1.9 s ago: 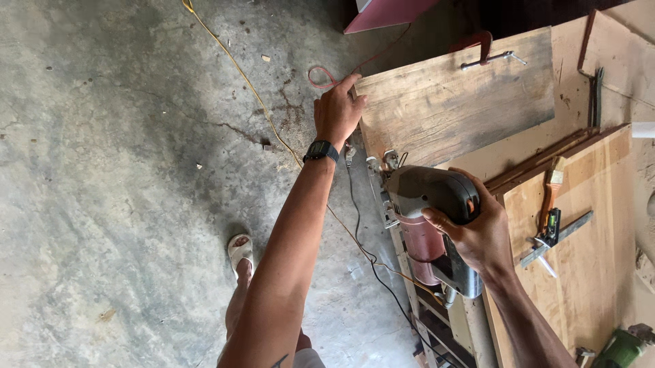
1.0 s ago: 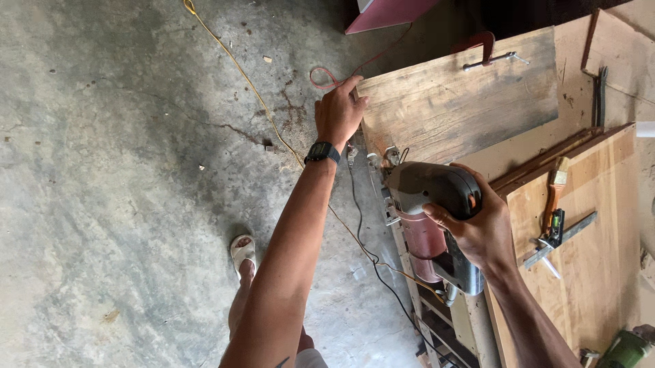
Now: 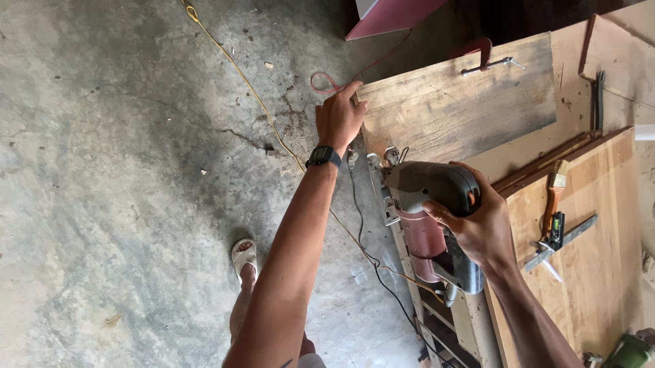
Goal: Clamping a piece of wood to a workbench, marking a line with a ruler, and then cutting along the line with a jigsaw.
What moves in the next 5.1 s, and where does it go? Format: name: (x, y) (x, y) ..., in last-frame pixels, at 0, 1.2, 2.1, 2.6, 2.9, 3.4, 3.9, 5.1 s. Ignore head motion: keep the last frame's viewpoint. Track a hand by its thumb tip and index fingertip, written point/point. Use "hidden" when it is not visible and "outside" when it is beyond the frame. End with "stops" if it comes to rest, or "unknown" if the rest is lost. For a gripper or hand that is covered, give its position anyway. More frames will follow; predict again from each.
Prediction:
black and maroon jigsaw: (433, 217) (433, 212) (438, 224) (452, 289) (479, 347) (452, 332) (386, 242) (299, 248)
left hand: (367, 106)/(363, 86) (367, 107)/(364, 87) (367, 107)/(364, 88) (364, 108)/(375, 63) (391, 280)/(405, 284) (368, 190)/(357, 205) (385, 150)/(415, 94) (350, 158)/(391, 160)
right hand: (427, 208)/(454, 169) (427, 204)/(455, 165) (430, 223)/(446, 180) (449, 296)/(469, 246) (479, 353)/(497, 319) (445, 338)/(480, 301) (380, 236)/(419, 235) (292, 249)/(320, 284)

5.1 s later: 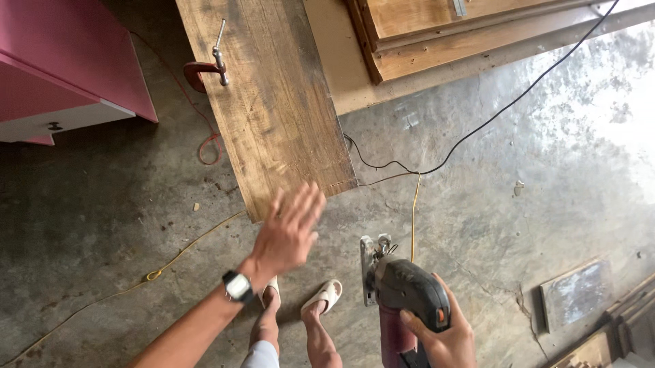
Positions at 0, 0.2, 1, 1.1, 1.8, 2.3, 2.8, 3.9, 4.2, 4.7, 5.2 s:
black and maroon jigsaw: (402, 304) (395, 304) (351, 252) (351, 253) (343, 251) (346, 249) (344, 246) (334, 245) (335, 245) (338, 254) (341, 253)
left hand: (320, 236)/(326, 201) (291, 218)/(293, 235) (258, 148)/(210, 127) (257, 149)/(210, 127) (261, 147)/(212, 129) (262, 149)/(215, 128) (258, 148)/(214, 128) (249, 149)/(211, 126) stops
right hand: (404, 319)/(433, 282) (392, 322)/(419, 280) (354, 252)/(371, 232) (355, 253)/(372, 229) (348, 247)/(368, 229) (351, 245)/(369, 231) (347, 241)/(366, 227) (331, 238)/(355, 229) (333, 234)/(357, 225) (334, 247)/(359, 235) (334, 240)/(361, 229)

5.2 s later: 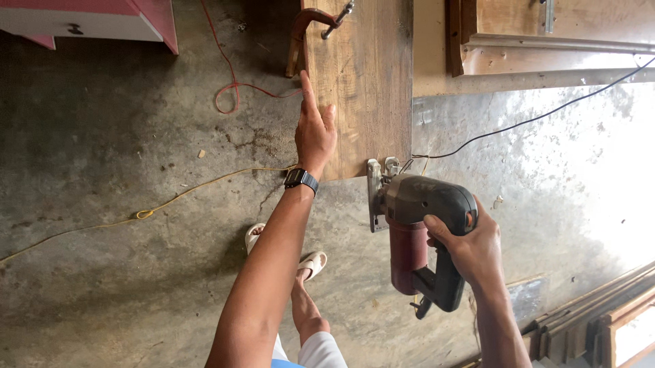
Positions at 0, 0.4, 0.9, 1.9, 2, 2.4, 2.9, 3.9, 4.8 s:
black and maroon jigsaw: (422, 229) (420, 226) (418, 224) (416, 222) (417, 222) (416, 221) (416, 220) (416, 217) (458, 274)
right hand: (422, 217)/(442, 211) (423, 214)/(441, 211) (423, 213)/(441, 209) (420, 207)/(439, 208) (421, 207)/(440, 208) (420, 205)/(440, 204) (422, 204)/(441, 202) (422, 201)/(443, 201) (465, 274)/(486, 249)

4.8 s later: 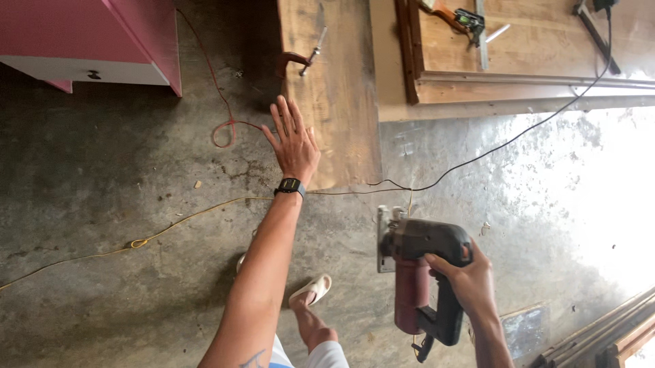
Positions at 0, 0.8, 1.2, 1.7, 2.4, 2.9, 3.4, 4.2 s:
black and maroon jigsaw: (422, 266) (532, 226) (480, 189) (456, 180) (448, 182) (436, 182) (422, 180) (419, 179)
left hand: (311, 133)/(291, 104) (396, 230)/(381, 242) (314, 181)/(294, 176) (309, 181)/(295, 181) (306, 175)/(294, 176) (305, 173)/(291, 173) (307, 173)/(290, 172) (303, 192)/(292, 173)
right hand: (426, 263)/(445, 242) (536, 233)/(539, 190) (486, 199)/(472, 161) (463, 189)/(439, 155) (455, 184)/(434, 159) (440, 183)/(421, 157) (429, 180)/(414, 155) (424, 179)/(409, 155)

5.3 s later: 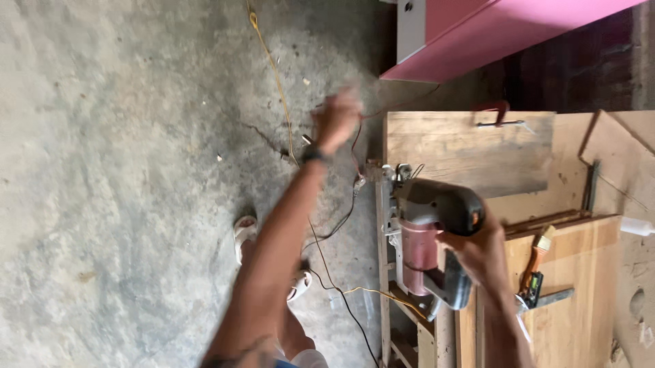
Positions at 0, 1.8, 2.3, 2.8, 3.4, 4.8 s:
black and maroon jigsaw: (432, 230) hidden hidden hidden (654, 344) (654, 344)
weathered wooden board: (469, 154) (469, 154) (469, 154) (469, 154) (469, 154) (459, 143)
red C-clamp: (500, 112) (500, 112) (500, 112) (499, 111) (478, 116) (487, 114)
left hand: (353, 88)/(366, 66) (408, 184)/(385, 155) (468, 180)/(469, 147) (378, 187)/(372, 168) (406, 193)/(398, 184) (387, 148)/(383, 146)

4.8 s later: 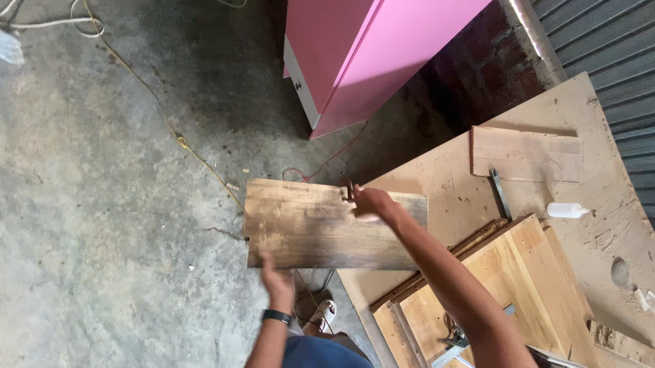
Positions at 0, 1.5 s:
weathered wooden board: (334, 227) (311, 204)
left hand: (273, 254)/(276, 249) (269, 201)/(269, 200)
right hand: (349, 213)/(354, 201) (353, 200)/(357, 199)

